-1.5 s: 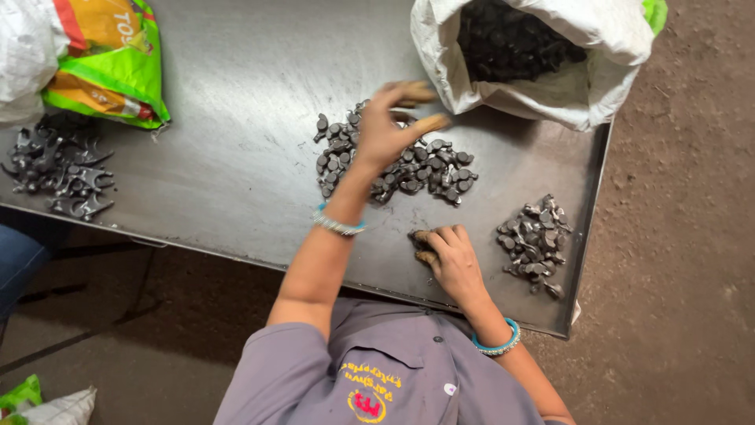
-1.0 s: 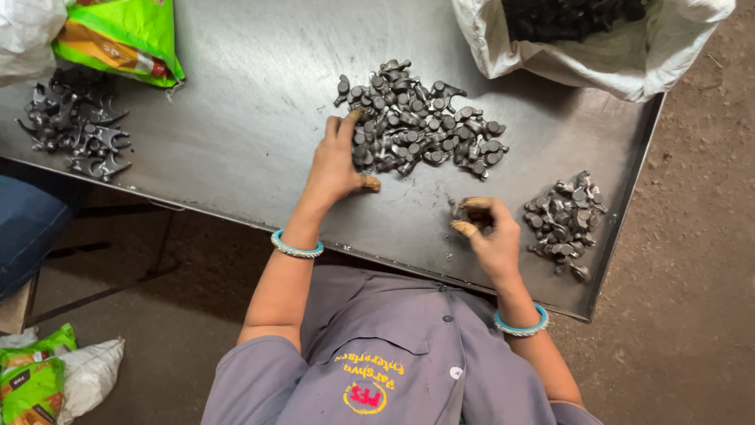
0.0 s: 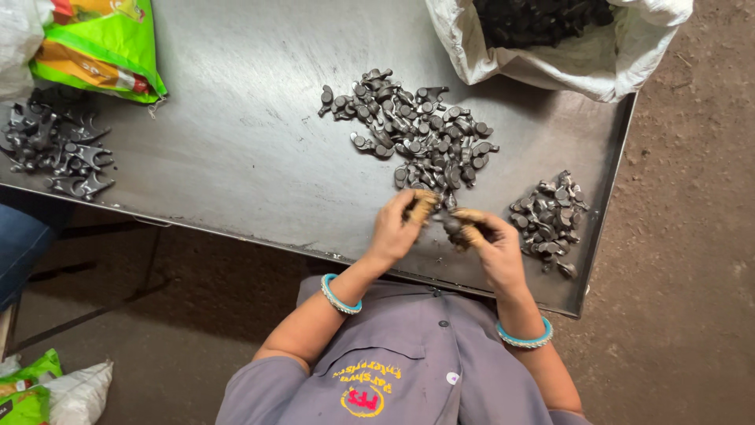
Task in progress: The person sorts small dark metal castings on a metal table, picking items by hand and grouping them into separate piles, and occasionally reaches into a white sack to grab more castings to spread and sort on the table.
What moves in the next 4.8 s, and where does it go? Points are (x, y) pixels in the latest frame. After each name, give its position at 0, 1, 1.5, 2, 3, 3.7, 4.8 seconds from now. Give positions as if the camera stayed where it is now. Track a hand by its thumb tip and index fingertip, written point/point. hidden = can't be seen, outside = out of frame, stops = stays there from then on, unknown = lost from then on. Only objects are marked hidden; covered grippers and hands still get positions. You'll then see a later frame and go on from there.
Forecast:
handful of dark metal castings: (415, 210) (425, 243) (417, 234) (387, 211) (411, 225) (410, 223) (389, 213)
left hand: (425, 201)/(430, 194) (437, 214)/(446, 218) (422, 205)/(434, 221) (403, 202)/(400, 184) (407, 198)/(422, 204) (411, 203)/(422, 203) (398, 198)/(398, 180)
right hand: (465, 225)/(463, 211) (474, 215)/(464, 211) (450, 223)/(450, 215) (444, 217)/(450, 204) (450, 196)/(452, 173) (484, 206)/(479, 192) (425, 197)/(436, 179)

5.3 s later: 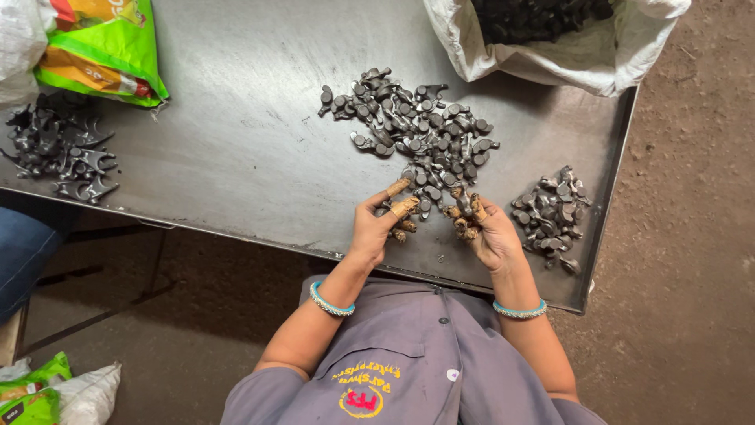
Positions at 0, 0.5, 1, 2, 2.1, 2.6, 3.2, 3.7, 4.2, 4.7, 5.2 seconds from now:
handful of dark metal castings: (395, 216) (413, 226) (465, 118) hidden hidden hidden hidden hidden hidden hidden hidden
small dark metal casting: hidden hidden (434, 211) (455, 212) (452, 213) (451, 218) (441, 216) (441, 212) hidden hidden hidden
left hand: (409, 204)/(409, 184) (405, 200)/(423, 203) (458, 74)/(479, 82) (437, 214)/(437, 204) (433, 214)/(435, 206) (430, 213)/(434, 212) (422, 209)/(425, 206) (421, 207)/(425, 196) (417, 206)/(398, 169) (417, 217)/(403, 171) (434, 224)/(425, 196)
right hand: (472, 201)/(460, 196) (448, 200)/(448, 183) (432, 221)/(436, 209) (469, 210)/(467, 197) (469, 211)/(465, 199) (467, 215)/(461, 206) (455, 214)/(454, 207) (449, 223)/(456, 207) (449, 200)/(446, 181) (450, 224)/(466, 199) (470, 220)/(470, 207)

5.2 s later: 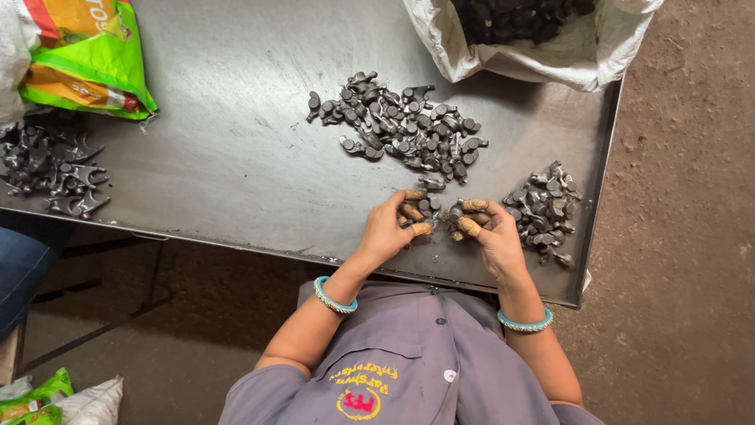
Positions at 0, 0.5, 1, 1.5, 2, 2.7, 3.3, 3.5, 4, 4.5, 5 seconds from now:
handful of dark metal castings: (408, 216) (402, 227) (396, 228) (411, 222) (385, 183) outside hidden hidden hidden hidden hidden
small dark metal casting: hidden hidden hidden hidden hidden (442, 203) (447, 215) (447, 221) (448, 227) (449, 227) (564, 222)
left hand: (427, 224)/(417, 197) (399, 196)/(415, 210) (410, 211)/(414, 211) (432, 214)/(433, 200) (395, 168)/(395, 165) outside (438, 233)/(429, 225) (431, 226)/(429, 228) (426, 221)/(429, 226) (432, 227)/(431, 229) (337, 144)/(311, 101)
right hand: (463, 219)/(463, 206) (446, 197)/(432, 173) (462, 211)/(466, 194) (467, 225)/(474, 203) (440, 211)/(450, 182) (443, 211)/(443, 190) (459, 221)/(459, 202) (461, 219)/(454, 206) (461, 222)/(456, 215) (461, 225)/(457, 215) (550, 213)/(566, 210)

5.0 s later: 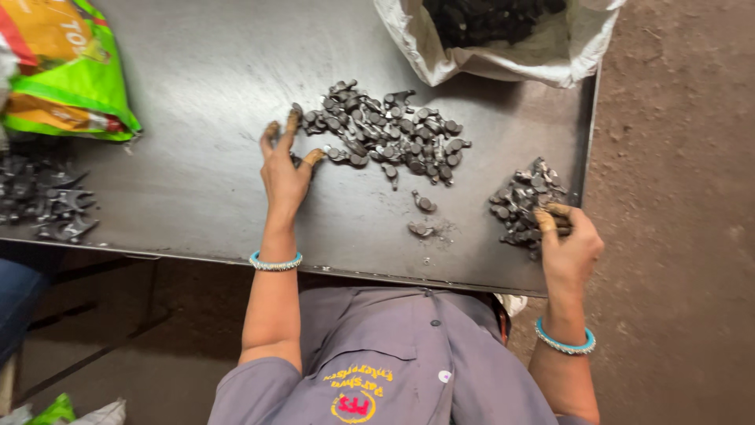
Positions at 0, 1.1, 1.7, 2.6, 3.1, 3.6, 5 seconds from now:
handful of dark metal castings: hidden (378, 204) (387, 225) (412, 249) (406, 238) (376, 229) (460, 35)
left hand: (324, 153)/(295, 112) (395, 206)/(385, 179) (387, 200)/(400, 201) (429, 237)/(431, 237) (406, 210)/(424, 220) (380, 204)/(392, 201) (483, 41)/(460, 10)
right hand: (538, 209)/(553, 204) (469, 212)/(456, 205) (430, 224)/(432, 209) (459, 229)/(459, 210) (441, 203)/(443, 185) (451, 210)/(454, 191) (437, 199)/(440, 176)

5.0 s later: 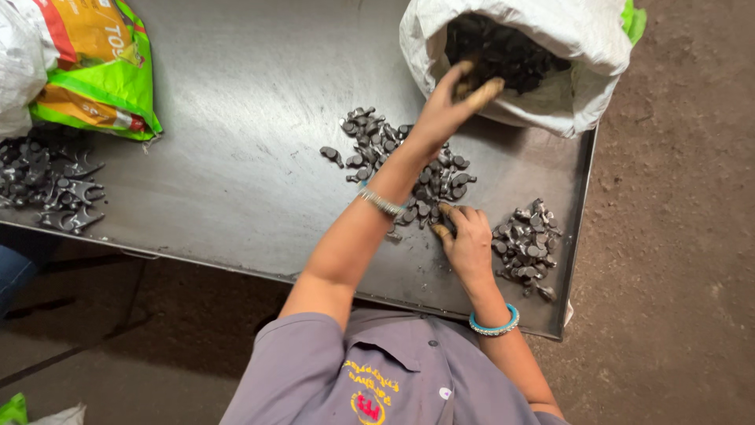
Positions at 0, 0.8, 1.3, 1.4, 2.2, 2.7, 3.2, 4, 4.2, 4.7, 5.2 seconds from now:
small dark metal casting: hidden hidden hidden hidden (442, 247) (465, 251) (483, 241) (563, 233) (565, 227) (571, 212) (571, 212)
handful of dark metal castings: hidden hidden hidden (409, 252) (396, 252) (406, 251) (386, 236) (386, 225) (387, 235) (389, 261) (400, 261)
left hand: (495, 88)/(475, 58) (401, 249)/(403, 205) (420, 247)/(419, 226) (407, 231)/(420, 230) (413, 249)/(405, 230) (418, 238)/(418, 234) (407, 236)/(404, 222) (399, 229)/(393, 224) (405, 236)/(404, 233) (410, 248)/(416, 252) (409, 232)/(422, 252)
right hand: (437, 228)/(442, 206) (441, 247)/(452, 232) (456, 251)/(448, 241) (441, 249)/(439, 237) (442, 258)/(451, 244) (473, 249)/(463, 239) (494, 241)/(491, 232) (558, 236)/(562, 222) (507, 232)/(516, 218) (444, 245)/(442, 232) (448, 255)/(445, 246)

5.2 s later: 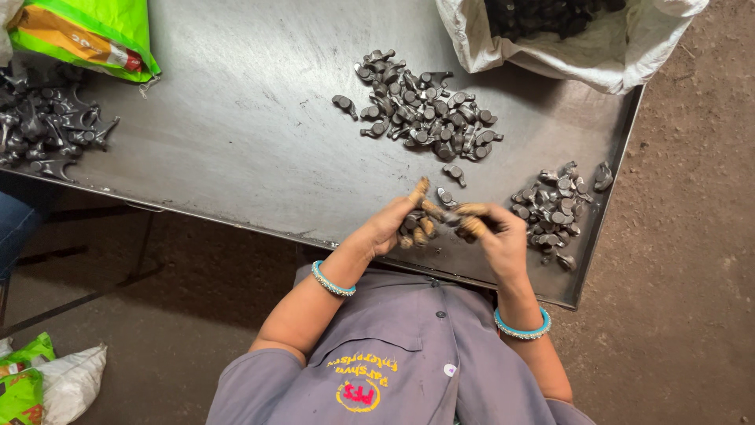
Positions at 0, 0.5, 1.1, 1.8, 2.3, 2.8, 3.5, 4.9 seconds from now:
handful of dark metal castings: (413, 223) (399, 210) (428, 236) (413, 208) (424, 207) (429, 231) (427, 219) hidden
small dark metal casting: (454, 174) (454, 174) (454, 174) (462, 176) (496, 205) (466, 212) hidden hidden
small dark metal casting: (445, 197) (447, 194) (457, 216) hidden hidden hidden hidden hidden
left hand: (423, 193)/(436, 214) (420, 204)/(421, 195) (444, 209)/(455, 215) (407, 173)/(435, 178) (417, 176)/(456, 184) (452, 223)/(445, 226) (428, 183)/(446, 199) (382, 150)/(396, 98)
right hand: (463, 219)/(461, 209) (456, 206)/(460, 192) (479, 205)/(471, 208) (456, 180)/(462, 166) (509, 205)/(509, 191) (479, 211)/(475, 195) (456, 211)/(457, 199) (473, 205)/(473, 194)

